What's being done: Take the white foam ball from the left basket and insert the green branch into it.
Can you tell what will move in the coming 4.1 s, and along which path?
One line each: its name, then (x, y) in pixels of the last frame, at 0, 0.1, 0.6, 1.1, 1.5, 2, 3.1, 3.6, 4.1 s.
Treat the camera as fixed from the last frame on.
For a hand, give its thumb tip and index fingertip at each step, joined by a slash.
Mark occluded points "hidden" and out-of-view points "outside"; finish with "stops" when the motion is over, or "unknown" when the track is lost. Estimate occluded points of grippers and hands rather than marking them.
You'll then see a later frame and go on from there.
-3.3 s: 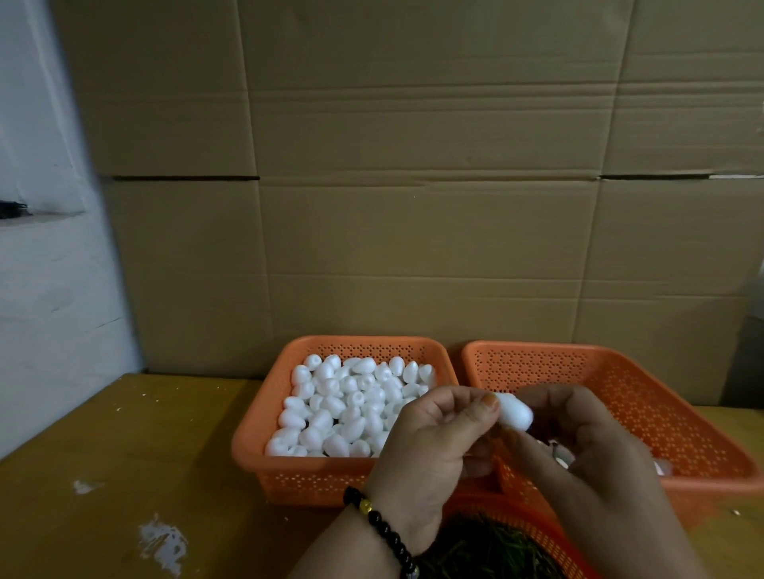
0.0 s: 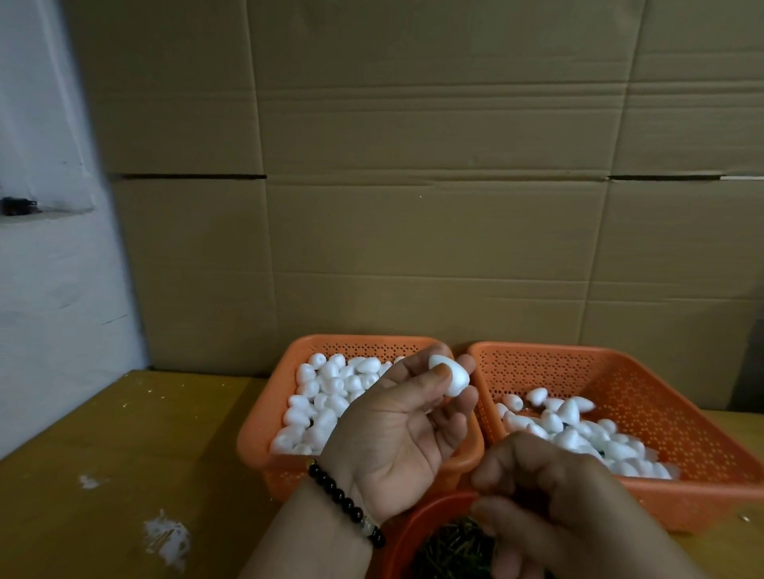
white foam ball: hidden hidden (474, 392) (478, 390) (472, 379) (476, 389) (467, 381) (479, 391) (488, 400)
short green stem: hidden hidden (526, 454) (530, 445) (521, 432) (522, 408) (521, 406) (509, 410) (514, 416)

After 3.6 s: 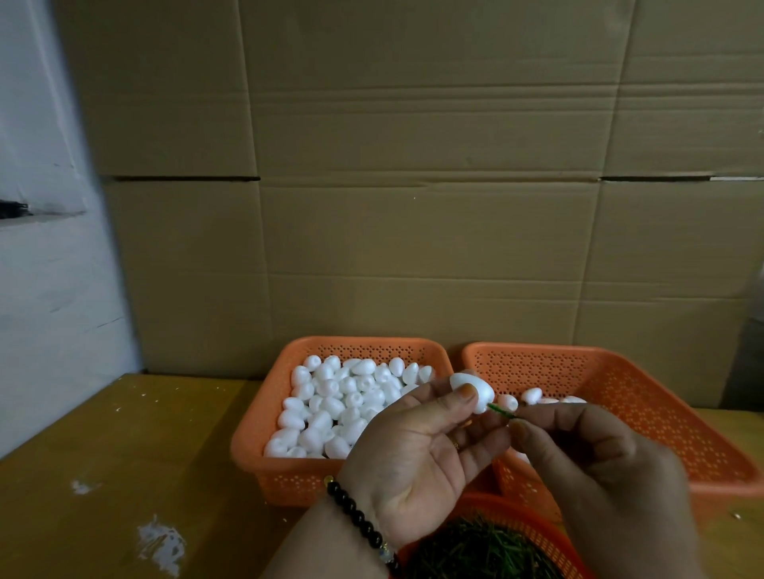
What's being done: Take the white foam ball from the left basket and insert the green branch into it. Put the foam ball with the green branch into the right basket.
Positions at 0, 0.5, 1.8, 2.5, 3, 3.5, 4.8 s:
white foam ball: (473, 392) (481, 401) (489, 402) (525, 411) (566, 455) stops
short green stem: (501, 411) (507, 417) (513, 420) (559, 430) hidden hidden hidden
left hand: (485, 402)/(490, 381) (502, 418)/(500, 391) (506, 422)/(507, 399) (535, 444)/(513, 416) (405, 387)/(410, 387) unknown
right hand: (505, 438)/(510, 437) (501, 444)/(511, 437) (503, 445)/(518, 422) (510, 424)/(529, 409) (576, 435)/(583, 408) unknown

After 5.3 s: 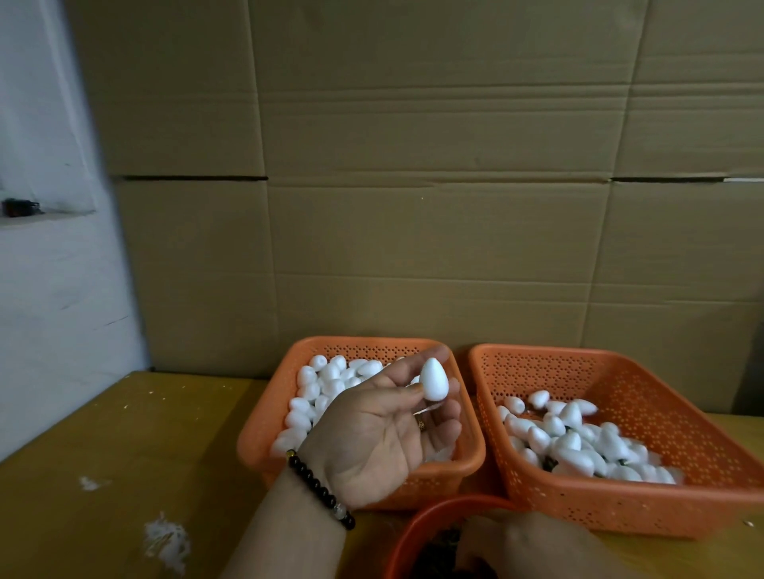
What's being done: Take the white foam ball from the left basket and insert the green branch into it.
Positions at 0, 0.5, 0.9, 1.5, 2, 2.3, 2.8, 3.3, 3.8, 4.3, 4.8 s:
white foam ball: hidden hidden (446, 380) (461, 385) (477, 396) (482, 399) (493, 408) (497, 412) (501, 418) stops
short green stem: hidden hidden (498, 460) (534, 413) (513, 413) (508, 418) (514, 425) (518, 427) (526, 429) (542, 425) (532, 423)

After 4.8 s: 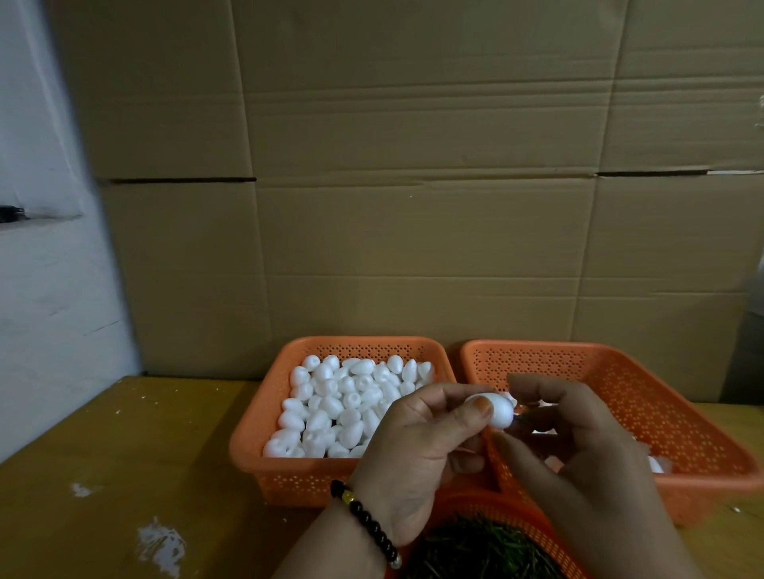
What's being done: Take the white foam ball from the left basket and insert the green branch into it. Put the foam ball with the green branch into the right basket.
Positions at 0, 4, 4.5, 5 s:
white foam ball: hidden (434, 378) (414, 364) (417, 361)
left hand: (500, 413)/(507, 401) (436, 383)/(447, 361) (426, 373)/(429, 344) (431, 369)/(434, 344)

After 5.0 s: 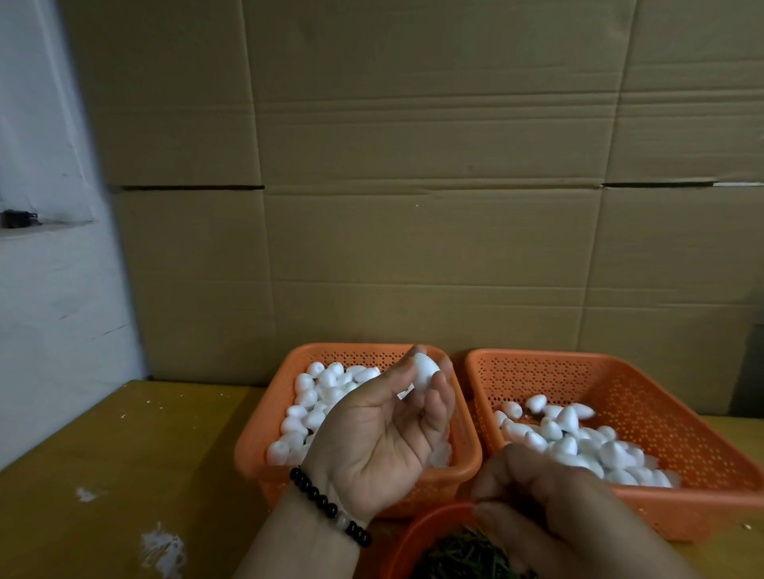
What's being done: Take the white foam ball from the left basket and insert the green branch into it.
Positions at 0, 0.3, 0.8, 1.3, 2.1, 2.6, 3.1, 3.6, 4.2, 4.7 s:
white foam ball: (424, 371) (437, 379) (467, 396) (475, 404) (484, 408) (490, 412) (491, 410) (494, 412) (506, 413) (505, 425)
short green stem: hidden (494, 455) (519, 432) (518, 427) (513, 421) (516, 422) (516, 422) (520, 431) (519, 445) (519, 458)
left hand: (438, 380)/(441, 354) (443, 381)/(448, 360) (469, 404)/(474, 380) (483, 421)/(497, 395) (490, 426)/(494, 392) (499, 429)/(499, 394) (496, 425)/(504, 396) (509, 428)/(498, 396) (497, 433)/(520, 404) (520, 447)/(517, 423)
right hand: (386, 466)/(397, 465) (500, 491)/(496, 461) (523, 446)/(482, 412) (539, 439)/(527, 418) (516, 445)/(522, 403) (522, 446)/(520, 419) (513, 435)/(522, 411) (498, 447)/(514, 409) (515, 443)/(492, 413) (483, 459)/(509, 425)

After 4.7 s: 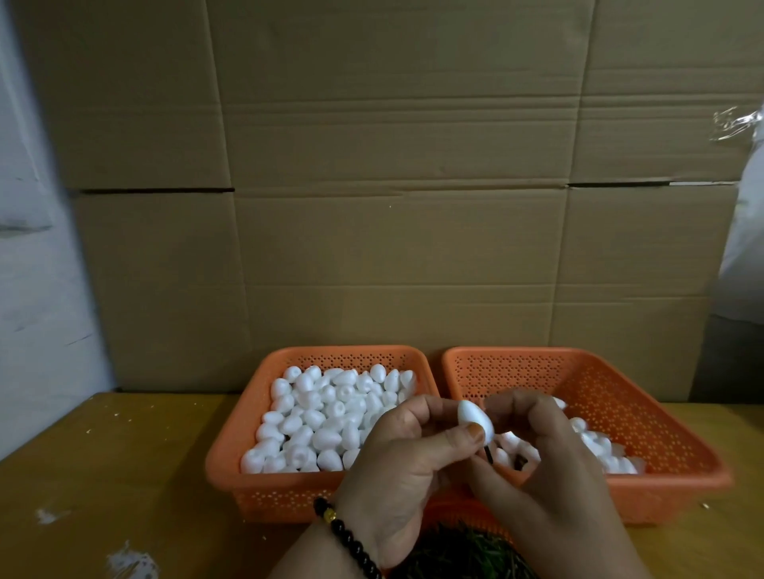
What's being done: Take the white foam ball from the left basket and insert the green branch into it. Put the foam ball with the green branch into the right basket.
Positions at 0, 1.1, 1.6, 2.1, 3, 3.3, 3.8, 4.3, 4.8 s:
white foam ball: hidden hidden hidden hidden hidden (408, 384) (431, 392) (448, 403) (454, 408)
short green stem: hidden hidden hidden hidden hidden (470, 450) (484, 426) (499, 418) (494, 424)

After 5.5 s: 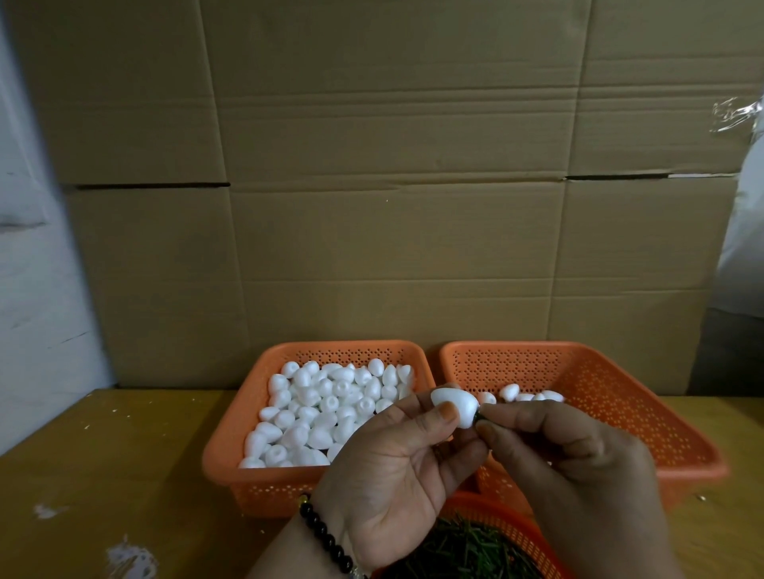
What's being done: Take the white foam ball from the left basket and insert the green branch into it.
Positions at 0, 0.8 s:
white foam ball: (455, 406) (467, 416)
short green stem: (481, 417) (497, 429)
left hand: (471, 428)/(481, 403) (492, 421)/(477, 411)
right hand: (477, 432)/(480, 414) (459, 444)/(475, 418)

